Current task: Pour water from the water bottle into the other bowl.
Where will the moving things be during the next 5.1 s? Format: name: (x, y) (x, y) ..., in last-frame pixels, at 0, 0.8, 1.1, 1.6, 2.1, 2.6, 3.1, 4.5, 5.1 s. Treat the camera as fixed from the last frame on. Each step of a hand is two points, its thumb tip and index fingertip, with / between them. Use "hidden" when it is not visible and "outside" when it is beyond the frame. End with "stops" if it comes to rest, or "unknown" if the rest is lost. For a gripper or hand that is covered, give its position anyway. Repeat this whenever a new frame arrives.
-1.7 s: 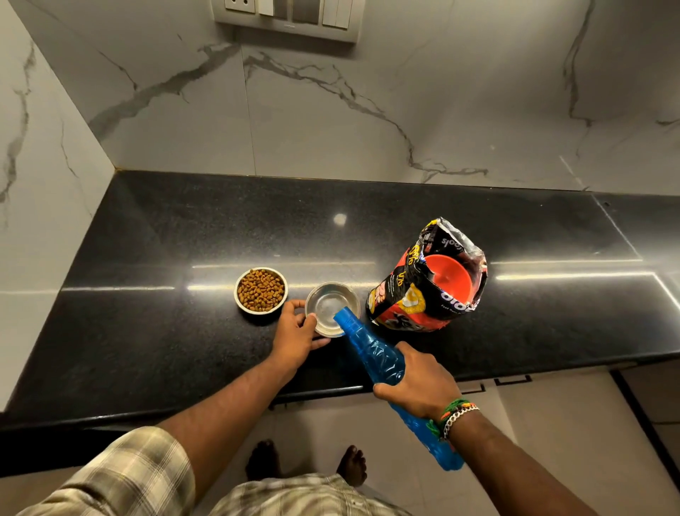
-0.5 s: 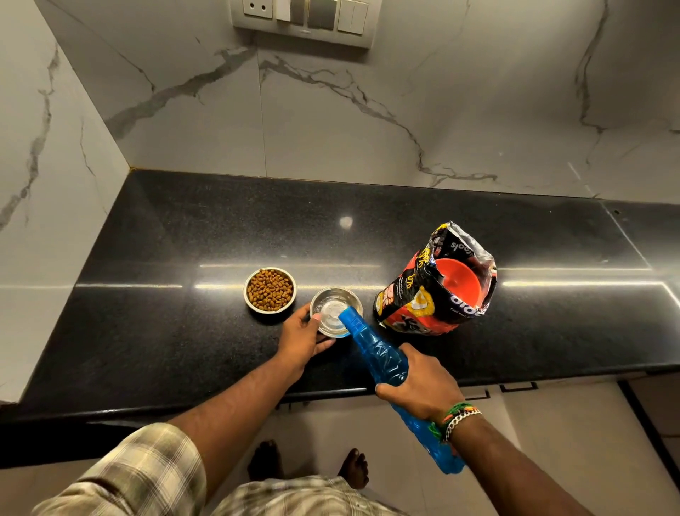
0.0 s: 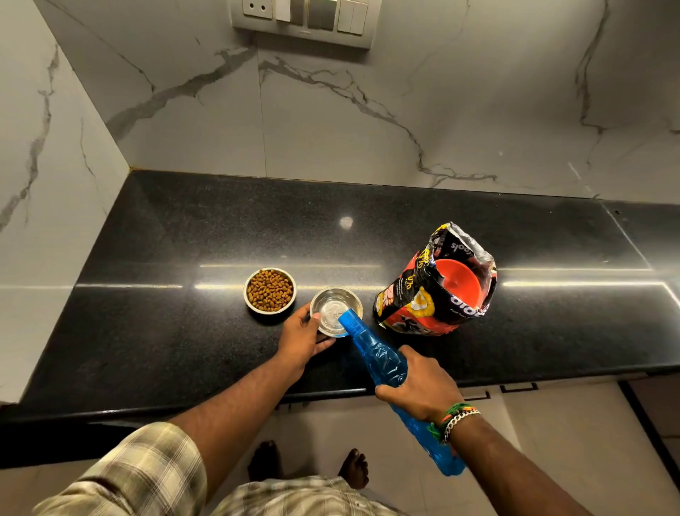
blue plastic water bottle: (401, 389) (400, 387) (400, 385) (401, 372) (413, 367) (411, 365) (410, 362) (524, 381) (533, 287)
steel water bowl: (336, 313) (335, 311) (334, 311) (333, 307) (332, 302) (329, 301) (330, 303) stops
left hand: (318, 315)/(322, 304) (316, 315)/(320, 302) (316, 314)/(319, 302) (316, 312)/(318, 300) (315, 311)/(313, 301) (312, 310)/(307, 298) (311, 308)/(309, 301) (378, 369)/(377, 362) (378, 368)/(378, 364)
right hand: (375, 389)/(392, 365) (375, 386)/(392, 362) (374, 385)/(391, 362) (377, 375)/(391, 349) (390, 371)/(400, 343) (387, 371)/(395, 338) (387, 369)/(398, 341) (494, 382)/(524, 369) (508, 287)/(543, 279)

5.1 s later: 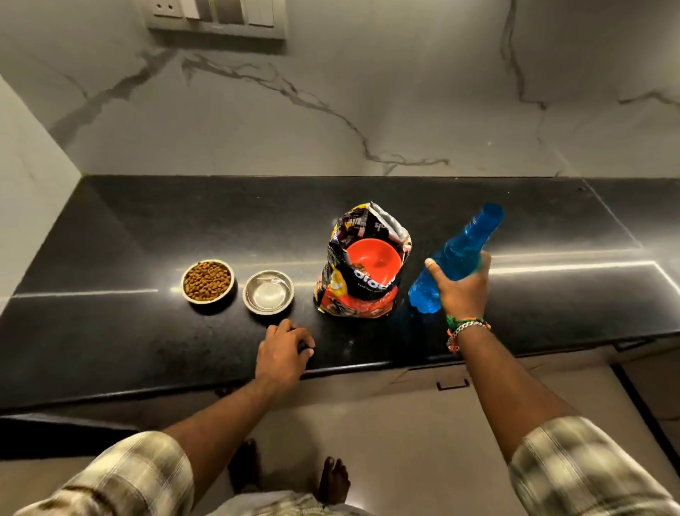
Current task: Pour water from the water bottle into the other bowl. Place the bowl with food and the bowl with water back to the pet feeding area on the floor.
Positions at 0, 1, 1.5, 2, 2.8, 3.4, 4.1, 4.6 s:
steel water bowl: (268, 293) (268, 293) (268, 293) (269, 293) (274, 296) (263, 295) (153, 397) outside
steel bowl of kibble: (207, 281) (207, 281) (207, 281) (209, 281) (204, 285) (175, 310) outside outside
left hand: (311, 351)/(311, 347) (282, 349)/(281, 348) (169, 294)/(175, 300) (182, 280)/(185, 282) (178, 290)/(179, 292) (148, 330)/(151, 327) outside outside
right hand: (427, 262)/(463, 252) (332, 352)/(335, 357) (292, 294)/(290, 300) (293, 294)/(288, 296) (296, 297)/(294, 298) (280, 289)/(281, 294) (169, 377)/(173, 382) outside

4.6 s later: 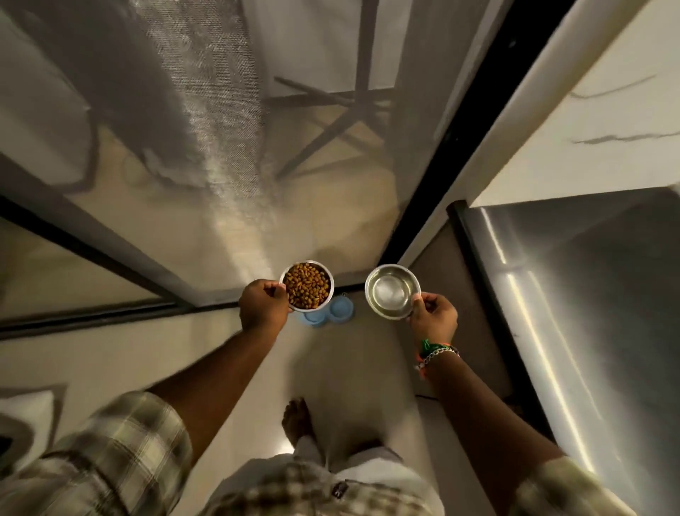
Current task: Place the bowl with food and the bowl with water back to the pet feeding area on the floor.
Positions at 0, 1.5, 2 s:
steel water bowl: (392, 291) (341, 306) (341, 307)
steel bowl of kibble: (307, 286) (312, 309) (313, 311)
left hand: (281, 290)/(282, 294) (301, 311)/(301, 313) (301, 311)/(301, 312)
right hand: (413, 297)/(414, 301) (351, 308)/(351, 306) (351, 310)/(349, 307)

